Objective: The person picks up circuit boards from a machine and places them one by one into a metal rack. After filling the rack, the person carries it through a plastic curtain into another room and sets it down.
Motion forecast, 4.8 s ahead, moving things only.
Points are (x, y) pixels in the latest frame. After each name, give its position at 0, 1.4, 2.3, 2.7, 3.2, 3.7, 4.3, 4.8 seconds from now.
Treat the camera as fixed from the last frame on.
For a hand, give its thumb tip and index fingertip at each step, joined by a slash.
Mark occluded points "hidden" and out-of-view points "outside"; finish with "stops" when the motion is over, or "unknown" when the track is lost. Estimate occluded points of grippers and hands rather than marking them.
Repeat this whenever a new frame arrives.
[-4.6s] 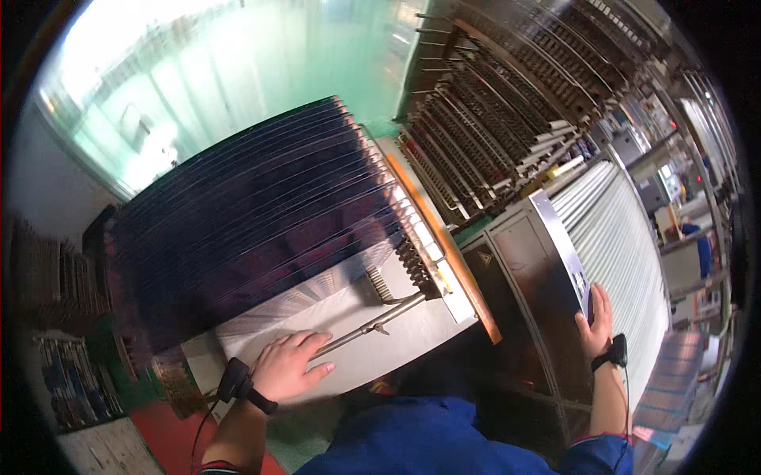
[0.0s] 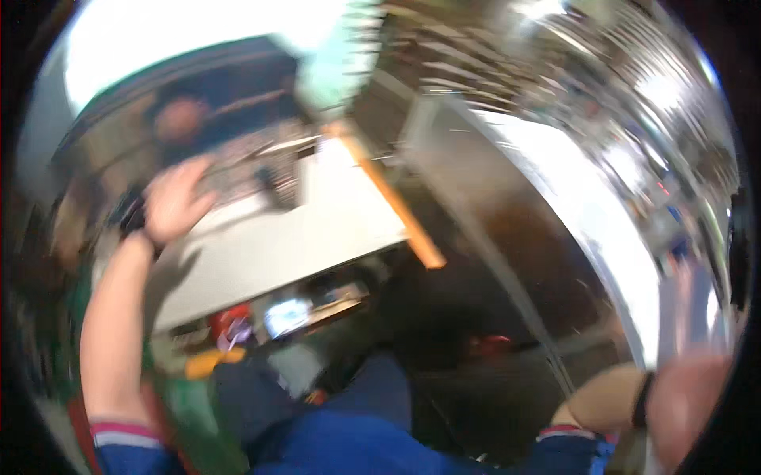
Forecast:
copper circuit board with blue stripes: (690, 311) (680, 307) (556, 59) outside (117, 41) hidden (105, 69) (109, 90)
right hand: (700, 300)/(729, 277) (700, 321)/(695, 333) (705, 189)/(690, 167) (641, 76)/(621, 49) outside outside (361, 8)/(357, 9) (328, 25)/(323, 34)

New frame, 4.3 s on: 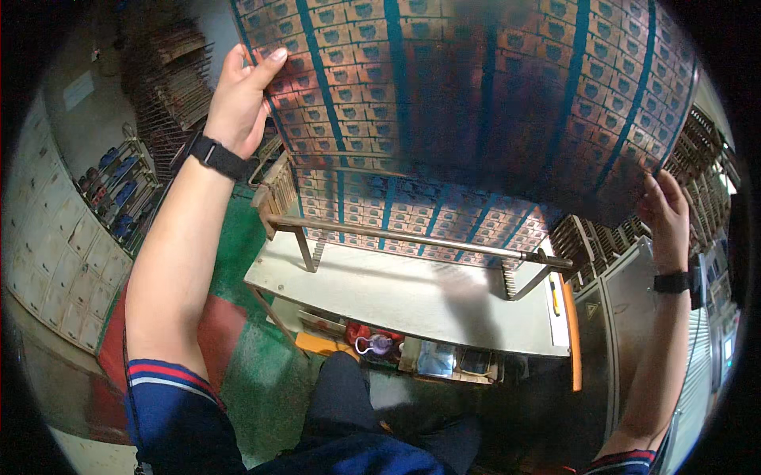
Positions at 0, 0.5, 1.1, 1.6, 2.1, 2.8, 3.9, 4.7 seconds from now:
copper circuit board with blue stripes: (476, 89) (449, 103) (447, 117) (435, 113) (437, 124) (450, 142) (428, 197) (428, 197)
left hand: (281, 50)/(276, 44) (279, 50)/(272, 48) (296, 62)/(253, 50) (284, 60)/(273, 50) (282, 77)/(280, 76) (353, 7)/outside (388, 163)/(403, 108) (419, 232)/(436, 204)
right hand: (650, 177)/(644, 171) (622, 171)/(611, 170) (595, 179)/(586, 188) (584, 190)/(588, 193) (592, 195)/(591, 201) (617, 102)/(637, 74) (537, 235)/(544, 220) (510, 248)/(510, 244)

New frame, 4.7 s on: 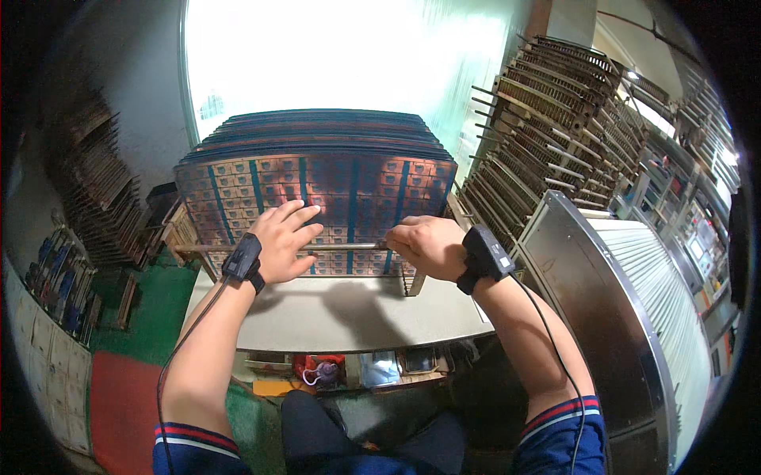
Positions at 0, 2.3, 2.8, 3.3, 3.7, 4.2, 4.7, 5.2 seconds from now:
copper circuit board with blue stripes: hidden hidden hidden (628, 177) (404, 113) (335, 46) (314, 117) (302, 135)

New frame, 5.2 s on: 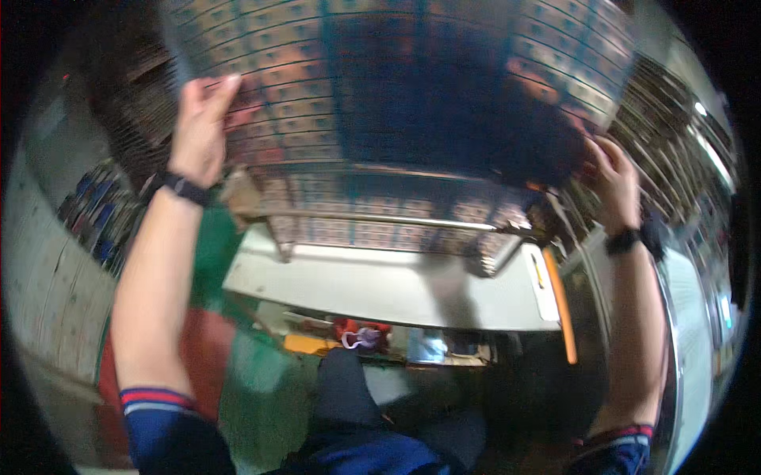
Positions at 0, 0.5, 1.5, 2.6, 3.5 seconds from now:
copper circuit board with blue stripes: (398, 89) (404, 107) (393, 111) (391, 126) (400, 174)
left hand: (224, 79)/(221, 81) (226, 80)/(201, 73) (234, 98)/(234, 96) (317, 38)/(313, 19) (421, 233)/(412, 215)
right hand: (585, 140)/(579, 139) (562, 146)/(556, 150) (572, 166)/(570, 169) (560, 97)/(563, 73) (645, 274)/(651, 254)

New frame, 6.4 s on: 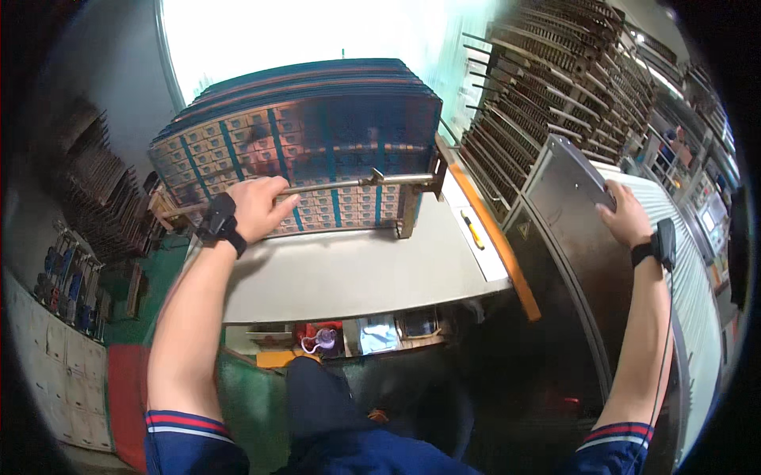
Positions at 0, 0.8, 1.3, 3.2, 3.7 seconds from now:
slotted metal board rack: (303, 169) (283, 174) (283, 175) (427, 189) (427, 189)

